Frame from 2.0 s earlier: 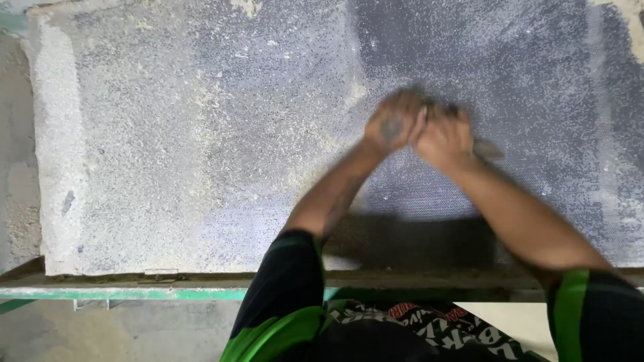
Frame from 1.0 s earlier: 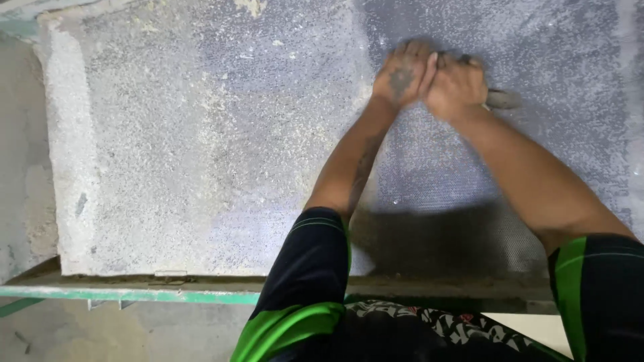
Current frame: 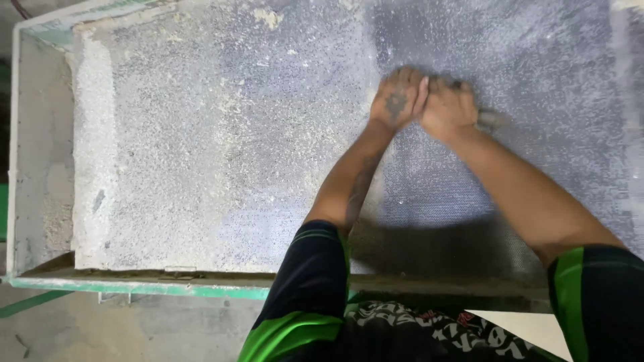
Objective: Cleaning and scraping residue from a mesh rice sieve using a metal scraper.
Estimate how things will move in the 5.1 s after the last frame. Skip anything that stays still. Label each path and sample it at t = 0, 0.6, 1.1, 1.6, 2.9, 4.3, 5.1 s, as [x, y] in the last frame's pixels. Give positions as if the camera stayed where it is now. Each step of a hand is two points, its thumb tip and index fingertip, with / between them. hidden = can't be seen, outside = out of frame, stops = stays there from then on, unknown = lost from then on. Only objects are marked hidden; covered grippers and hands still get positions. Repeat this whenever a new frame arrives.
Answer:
wooden-handled wire brush scraper: [448, 107] [452, 177] [459, 172] [458, 158] [483, 91] [387, 76] [330, 90]
small dark scouring pad: hidden hidden hidden hidden [347, 184] [313, 201] [293, 223]
left hand: [427, 87]/[419, 80] [440, 165]/[428, 147] [451, 173]/[448, 131] [424, 168]/[411, 131] [365, 194]/[346, 169] [323, 210]/[307, 191] [299, 231]/[286, 213]
right hand: [426, 102]/[431, 94] [447, 197]/[461, 182] [453, 192]/[468, 187] [458, 187]/[469, 180] [468, 112]/[477, 132] [396, 87]/[400, 96] [338, 88]/[337, 88]

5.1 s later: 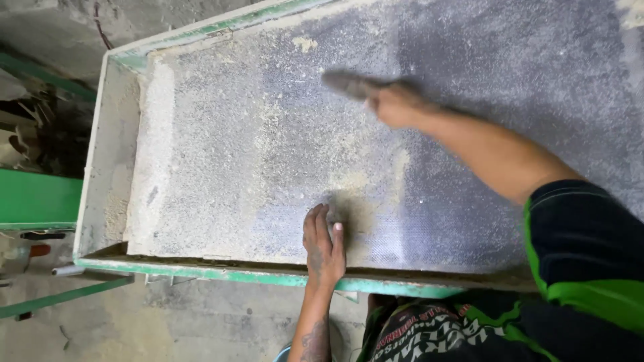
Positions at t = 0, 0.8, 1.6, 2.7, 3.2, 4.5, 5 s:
wooden-handled wire brush scraper: [370, 90] [453, 201] [467, 217] [467, 188] [452, 171] [442, 128] [452, 213]
left hand: [336, 224]/[324, 207] [416, 207]/[402, 177] [451, 207]/[446, 176] [440, 175]/[434, 144] [444, 157]/[440, 130] [469, 102]/[470, 56] [467, 167]/[463, 129]
right hand: [379, 88]/[378, 89] [470, 214]/[460, 186] [471, 235]/[461, 204] [452, 184]/[465, 186] [445, 175]/[457, 172] [430, 141]/[443, 124] [443, 219]/[447, 202]

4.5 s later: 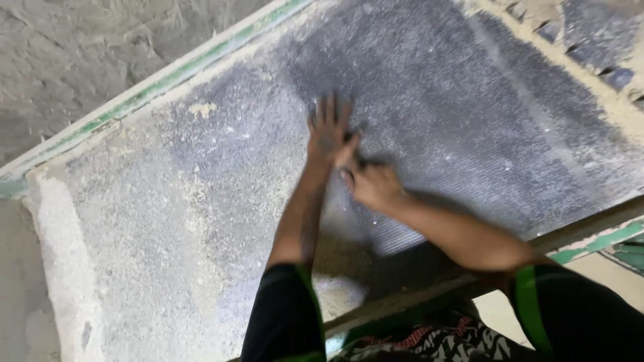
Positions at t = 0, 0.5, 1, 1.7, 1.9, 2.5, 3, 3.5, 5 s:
wooden-handled wire brush scraper: [352, 165] [391, 237] [349, 151] [371, 170] [371, 171] [377, 167] [422, 238] [380, 174] [430, 239]
left hand: [364, 136]/[348, 100] [386, 191]/[369, 160] [362, 112]/[345, 84] [386, 141]/[369, 115] [383, 140]/[366, 119] [353, 146]/[330, 133] [410, 243]/[387, 230] [364, 175]/[345, 169] [404, 236]/[394, 229]
right hand: [346, 180]/[352, 160] [385, 246]/[383, 228] [343, 161]/[350, 151] [364, 186]/[372, 172] [365, 185]/[371, 172] [361, 170]/[362, 162] [398, 240]/[398, 227] [358, 181]/[358, 169] [405, 242]/[400, 225]

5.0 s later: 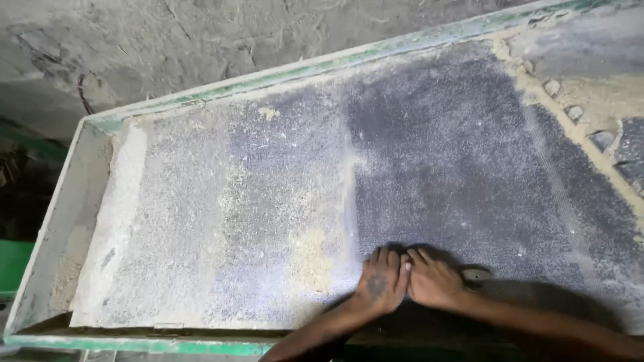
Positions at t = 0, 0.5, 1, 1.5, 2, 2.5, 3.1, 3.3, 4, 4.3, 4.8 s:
wooden-handled wire brush scraper: [431, 271] [413, 193] [412, 182] [429, 249] [422, 188] [408, 129] [410, 151] [408, 108] [438, 247] [435, 190] [450, 202]
left hand: [406, 258]/[399, 249] [391, 182]/[386, 181] [389, 171]/[385, 165] [405, 237]/[399, 233] [398, 176]/[393, 172] [382, 119]/[376, 122] [384, 137]/[381, 139] [383, 93]/[378, 95] [411, 230]/[404, 227] [408, 175]/[403, 176] [410, 212]/[398, 202]
right hand: [406, 267]/[406, 250] [394, 197]/[396, 184] [393, 185]/[396, 173] [409, 246]/[413, 238] [401, 187]/[405, 172] [384, 129]/[388, 122] [389, 153]/[392, 143] [385, 105]/[389, 100] [414, 237]/[419, 232] [411, 188]/[415, 183] [455, 217]/[461, 187]

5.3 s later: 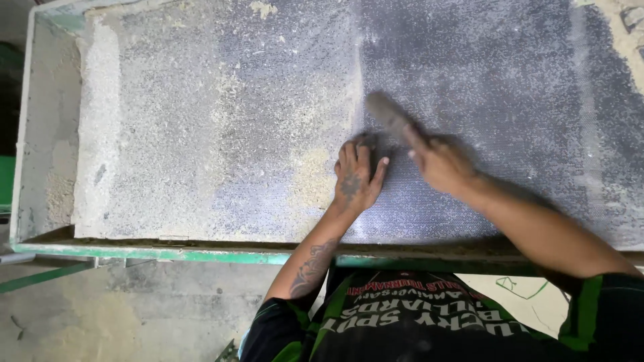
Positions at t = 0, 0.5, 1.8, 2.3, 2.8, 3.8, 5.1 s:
wooden-handled wire brush scraper: [411, 133] [389, 138] [473, 88] [401, 140] [396, 174] [528, 121] [387, 114]
small dark scouring pad: [366, 149] [342, 166] [341, 164] [345, 157] [244, 215] [253, 220] [256, 229]
left hand: [386, 161]/[371, 148] [365, 172]/[344, 158] [362, 170]/[335, 151] [362, 168]/[336, 146] [256, 207]/[229, 205] [264, 213]/[246, 208] [265, 222]/[254, 221]
right hand: [417, 149]/[415, 120] [400, 146]/[398, 122] [464, 113]/[473, 90] [413, 165]/[407, 149] [408, 188]/[406, 160] [515, 146]/[526, 118] [401, 123]/[406, 115]

